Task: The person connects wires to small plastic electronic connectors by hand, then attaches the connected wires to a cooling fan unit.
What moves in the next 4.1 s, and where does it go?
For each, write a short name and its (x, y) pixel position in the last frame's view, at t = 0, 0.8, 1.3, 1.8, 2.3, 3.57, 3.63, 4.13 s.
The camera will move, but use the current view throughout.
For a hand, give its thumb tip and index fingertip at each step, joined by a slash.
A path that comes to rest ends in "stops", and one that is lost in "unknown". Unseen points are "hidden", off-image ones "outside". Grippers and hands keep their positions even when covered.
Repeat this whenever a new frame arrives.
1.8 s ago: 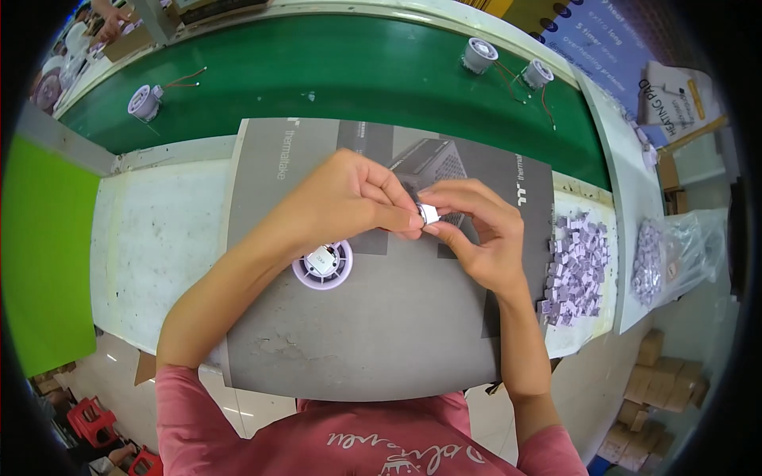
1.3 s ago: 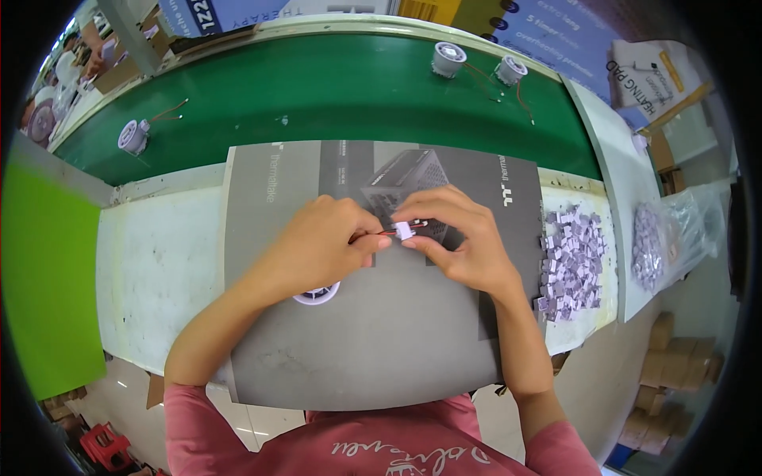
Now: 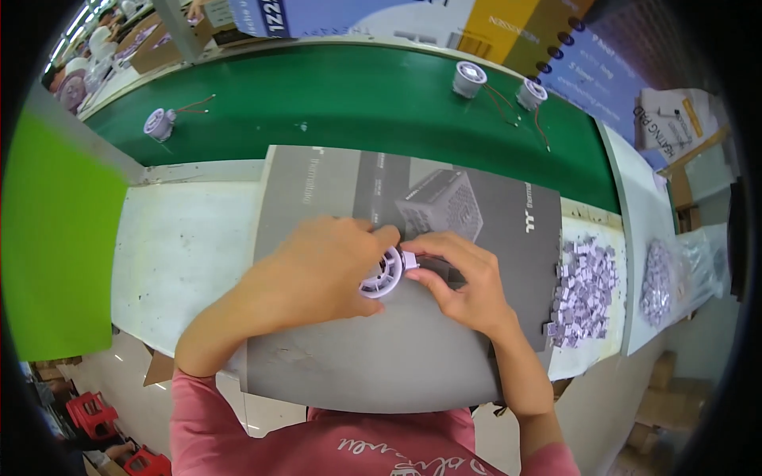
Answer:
round lilac fan unit with wires: (380, 274) (416, 251) (272, 103) (244, 105) stops
round lilac fan unit with wires: (468, 80) (468, 80) (468, 80) (452, 86) (425, 163) (356, 291) stops
small square lilac connector: (410, 259) (447, 251) (279, 99) (257, 96) stops
small square lilac connector: hidden hidden hidden hidden hidden (483, 222) (484, 220) (460, 223)
left hand: (369, 304)/(382, 253) (397, 284)/(424, 223) (262, 127)/(256, 92) (436, 82)/(426, 56) (392, 177)/(390, 143) (435, 249)/(431, 248) (435, 247)/(431, 246) (441, 236)/(424, 245)
right hand: (411, 273)/(410, 246) (439, 263)/(442, 234) (536, 290)/(547, 254) (546, 333)/(539, 313) (543, 332)/(536, 303) (500, 211)/(470, 205) (498, 212)/(471, 202) (458, 235)/(451, 205)

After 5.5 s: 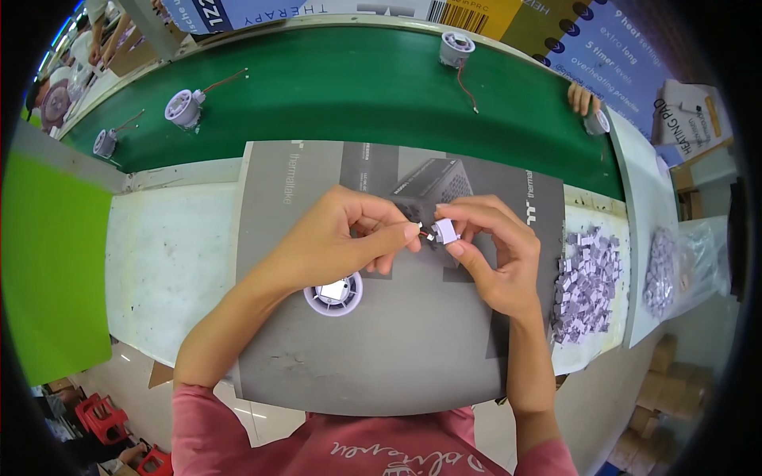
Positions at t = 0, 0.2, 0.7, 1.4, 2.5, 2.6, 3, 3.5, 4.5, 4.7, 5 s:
round lilac fan unit with wires: (333, 292) (333, 292) (333, 292) (333, 292) (333, 292) (333, 292) (358, 287) (377, 252) (387, 216) (274, 113) (256, 99)
round lilac fan unit with wires: (455, 49) (455, 49) (455, 49) (455, 49) (455, 49) (455, 49) (455, 49) (455, 49) (455, 49) (455, 49) (421, 49)
small square lilac connector: (445, 231) (438, 232) (438, 231) (426, 268) (418, 274) (418, 274) (415, 275) (443, 263) (445, 213) (299, 100) (272, 96)
left hand: (414, 231)/(410, 251) (414, 227)/(413, 247) (416, 238)/(410, 238) (412, 258)/(407, 267) (389, 258)/(380, 263) (388, 266)/(377, 262) (348, 311)/(357, 263) (374, 294)/(385, 224) (386, 264)/(396, 171) (271, 145)/(273, 89) (257, 118)/(253, 79)
right hand: (445, 245)/(440, 213) (438, 244)/(440, 209) (433, 241)/(433, 208) (429, 257)/(423, 230) (410, 264)/(403, 244) (409, 267)/(402, 247) (407, 272)/(398, 251) (416, 260)/(408, 224) (442, 240)/(442, 188) (503, 209)/(519, 157) (546, 270)/(560, 233)

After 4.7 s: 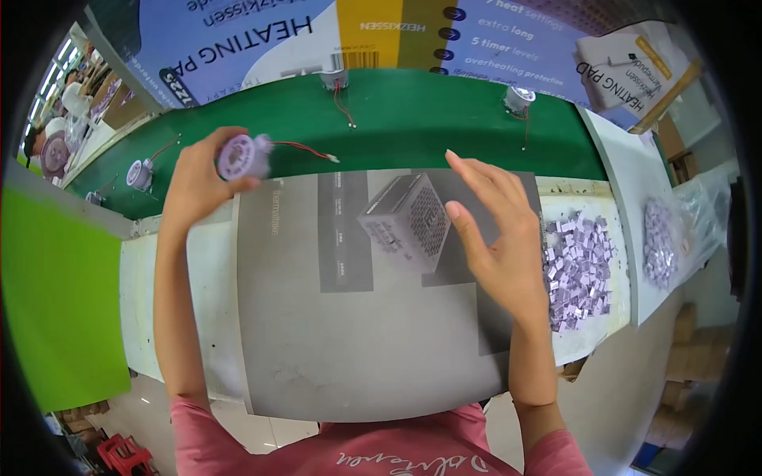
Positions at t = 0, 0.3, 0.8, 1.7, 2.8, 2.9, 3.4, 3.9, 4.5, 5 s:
round lilac fan unit with wires: (243, 158) (231, 146) (193, 166) stops
round lilac fan unit with wires: (335, 79) (324, 85) (312, 93) (291, 303) stops
small square lilac connector: (263, 144) (243, 142) (228, 150) (182, 177) stops
small square lilac connector: hidden hidden hidden (428, 274) (419, 217) (423, 215) (411, 221) (394, 228) (395, 232) (407, 218)
left hand: (247, 187)/(242, 136) (233, 164)/(226, 128) (323, 92)/(306, 67) (361, 284)/(370, 260) (376, 243)/(384, 248) (369, 242)/(377, 245) (363, 233)/(366, 244) (367, 242)/(374, 251) (370, 243)/(377, 252) (368, 244)/(369, 247)
right hand: (456, 210)/(459, 157) (525, 263)/(532, 224) (538, 278)/(533, 253) (432, 297)/(419, 240) (431, 212)/(403, 193) (436, 203)/(404, 187) (417, 223)/(400, 200) (396, 237)/(385, 203) (395, 243)/(389, 211) (407, 234)/(403, 200)

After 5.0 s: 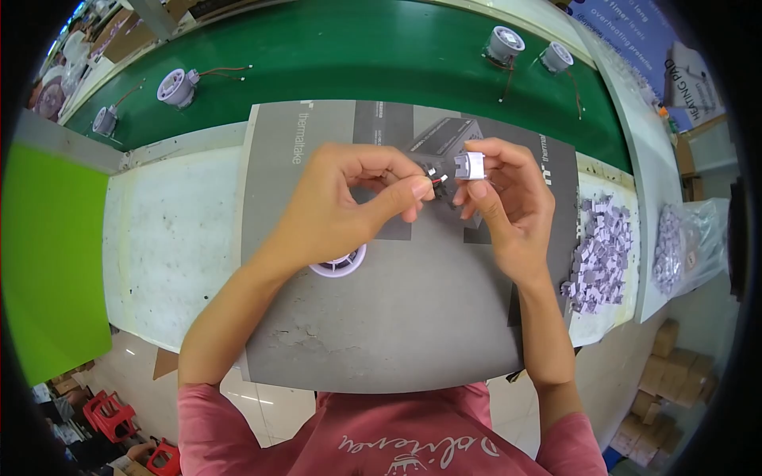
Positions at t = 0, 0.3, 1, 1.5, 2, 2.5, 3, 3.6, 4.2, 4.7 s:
round lilac fan unit with wires: (338, 258) (338, 258) (338, 258) (338, 258) (338, 258) (347, 249) (355, 240) (376, 209) stops
small square lilac connector: (470, 165) (452, 182) (449, 184) (445, 179) (446, 184) (414, 211) (387, 227) (411, 200) stops
left hand: (424, 188)/(420, 193) (424, 185)/(422, 205) (431, 182)/(429, 201) (413, 188)/(415, 183) (408, 215)/(409, 200) (373, 233)/(373, 221) (344, 275)/(359, 214) (386, 253)/(394, 174) (382, 248)/(398, 175) (381, 248)/(403, 178)
right hand: (468, 184)/(468, 144) (450, 196)/(449, 156) (453, 195)/(451, 162) (450, 192)/(447, 160) (448, 200)/(447, 169) (425, 225)/(414, 202) (398, 241)/(389, 222) (429, 216)/(404, 176) (427, 216)/(399, 185) (433, 220)/(408, 197)

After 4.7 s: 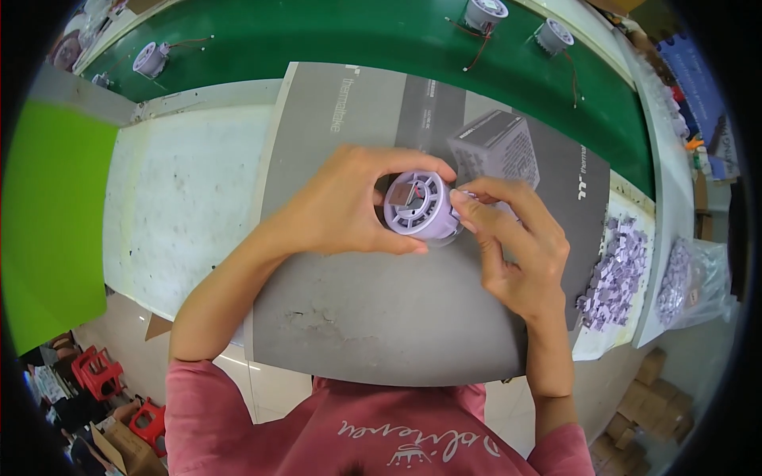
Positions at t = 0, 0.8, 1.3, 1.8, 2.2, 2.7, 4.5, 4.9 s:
round lilac fan unit with wires: (420, 206) (357, 77) (240, 7) stops
round lilac fan unit with wires: (485, 14) (485, 14) (485, 14) (433, 1) (371, 224) (387, 237) stops
small square lilac connector: (462, 205) (401, 63) (337, 27) (293, 9) (267, 1) stops
small square lilac connector: hidden hidden hidden hidden (603, 262) (562, 230) (513, 193) (507, 197)
left hand: (415, 250)/(447, 174) (350, 125)/(364, 54) outside (418, 14)/outside (357, 232)/(344, 190) (429, 238)/(434, 243) (484, 186)/(480, 191) (481, 193)/(477, 197)
right hand: (474, 225)/(456, 199) (524, 209)/(538, 155) (603, 284)/(615, 265) (582, 276)/(592, 259) (587, 273)/(618, 240) (553, 259)/(572, 199) (504, 203)/(520, 177) (497, 206)/(515, 179)

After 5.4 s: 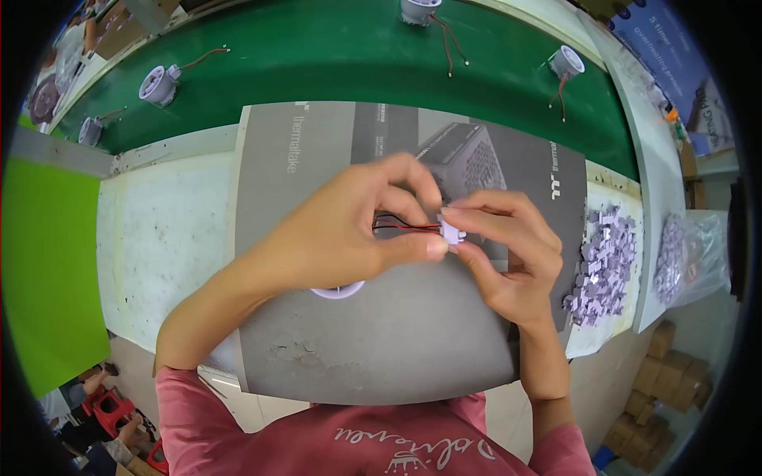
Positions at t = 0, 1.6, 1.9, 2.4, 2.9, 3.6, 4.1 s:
round lilac fan unit with wires: (337, 289) hidden hidden (381, 256) (396, 235) (397, 224) (394, 229)
small square lilac connector: (451, 231) (404, 253) (404, 250) (405, 255) (438, 233) (447, 228) (447, 232)
left hand: (442, 247)/(436, 243) (366, 265)/(379, 249) (370, 264)/(389, 229) (370, 286)/(388, 226) (402, 275)/(404, 214) (415, 262)/(417, 204) (414, 268)/(413, 208)
right hand: (452, 241)/(450, 212) (411, 268)/(406, 238) (410, 268)/(409, 243) (408, 267)/(409, 241) (431, 253)/(441, 222) (441, 242)/(449, 223) (439, 246)/(446, 233)

